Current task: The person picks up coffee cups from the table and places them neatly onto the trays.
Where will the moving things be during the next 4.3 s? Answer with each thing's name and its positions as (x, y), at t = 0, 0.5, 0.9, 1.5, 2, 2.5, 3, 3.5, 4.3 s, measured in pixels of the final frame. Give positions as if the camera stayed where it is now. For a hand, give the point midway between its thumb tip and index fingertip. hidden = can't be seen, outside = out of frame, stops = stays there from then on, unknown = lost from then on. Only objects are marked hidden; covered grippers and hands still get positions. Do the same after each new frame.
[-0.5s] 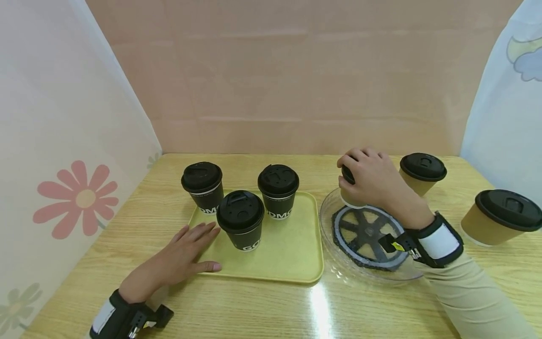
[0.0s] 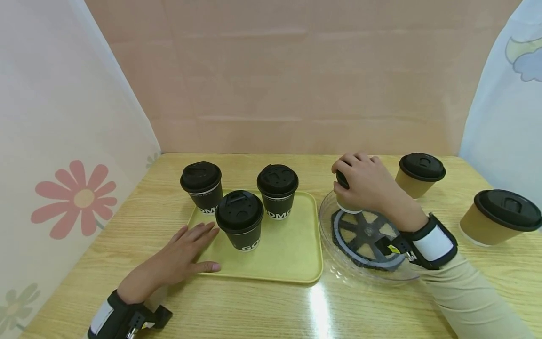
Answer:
right hand: (340, 178) (336, 185) (334, 187) (335, 187) (335, 189) (332, 190) (329, 189) (329, 187) (352, 164)

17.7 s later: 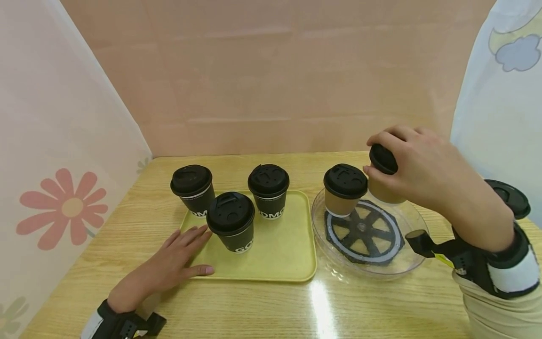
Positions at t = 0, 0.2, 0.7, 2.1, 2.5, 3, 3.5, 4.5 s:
brown paper coffee cup with black lid: (391, 172) (390, 175) (386, 179) (375, 191) (376, 195) (373, 197) (369, 199) (364, 207)
right hand: (374, 158) (373, 160) (368, 165) (357, 181) (357, 184) (355, 189) (351, 192) (342, 203)

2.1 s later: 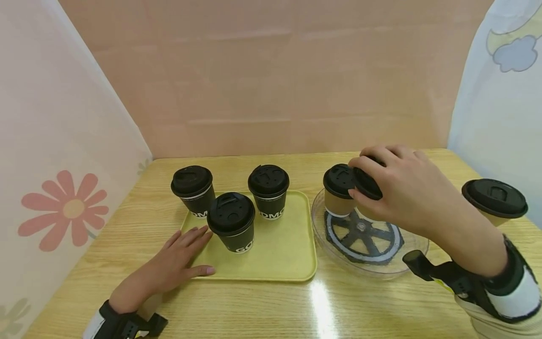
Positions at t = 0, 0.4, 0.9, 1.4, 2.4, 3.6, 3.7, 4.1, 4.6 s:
brown paper coffee cup with black lid: (374, 190) (375, 194) (372, 197) (368, 198) (363, 206) (355, 218) (355, 218) (355, 220) (354, 222)
right hand: (356, 181) (357, 183) (355, 189) (351, 192) (342, 202) (334, 218) stops

